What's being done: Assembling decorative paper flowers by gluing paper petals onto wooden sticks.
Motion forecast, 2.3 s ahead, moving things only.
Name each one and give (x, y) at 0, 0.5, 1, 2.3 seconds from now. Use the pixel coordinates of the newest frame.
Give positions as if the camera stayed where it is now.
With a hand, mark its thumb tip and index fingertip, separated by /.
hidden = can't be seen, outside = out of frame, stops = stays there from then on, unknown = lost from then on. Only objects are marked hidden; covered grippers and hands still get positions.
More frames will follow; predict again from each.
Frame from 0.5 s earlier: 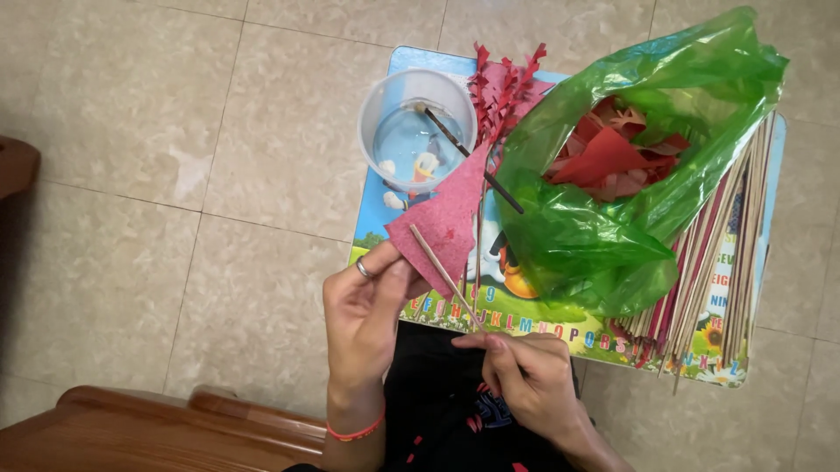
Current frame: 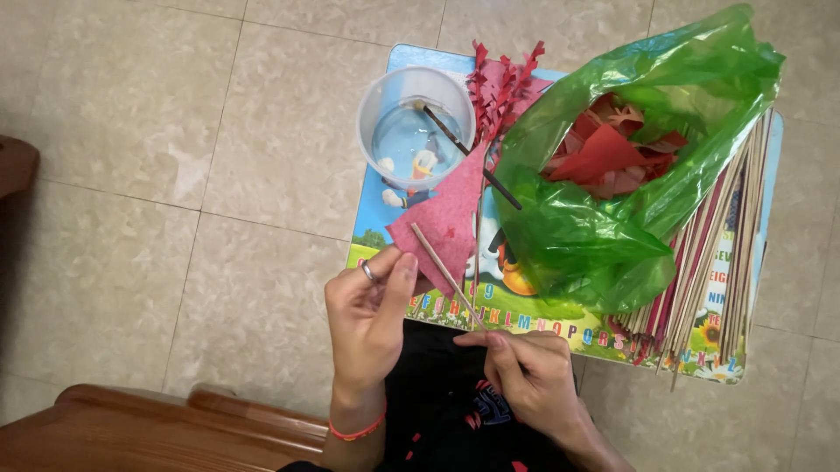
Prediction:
pink triangular paper petal: (446, 223) (459, 231) (465, 239) (500, 245)
left hand: (408, 263)/(427, 247) (413, 263)/(437, 243) (428, 268)/(444, 247) (461, 256)/(462, 243)
right hand: (492, 334)/(463, 337) (492, 330)/(467, 333) (500, 330)/(474, 341) (489, 284)/(471, 276)

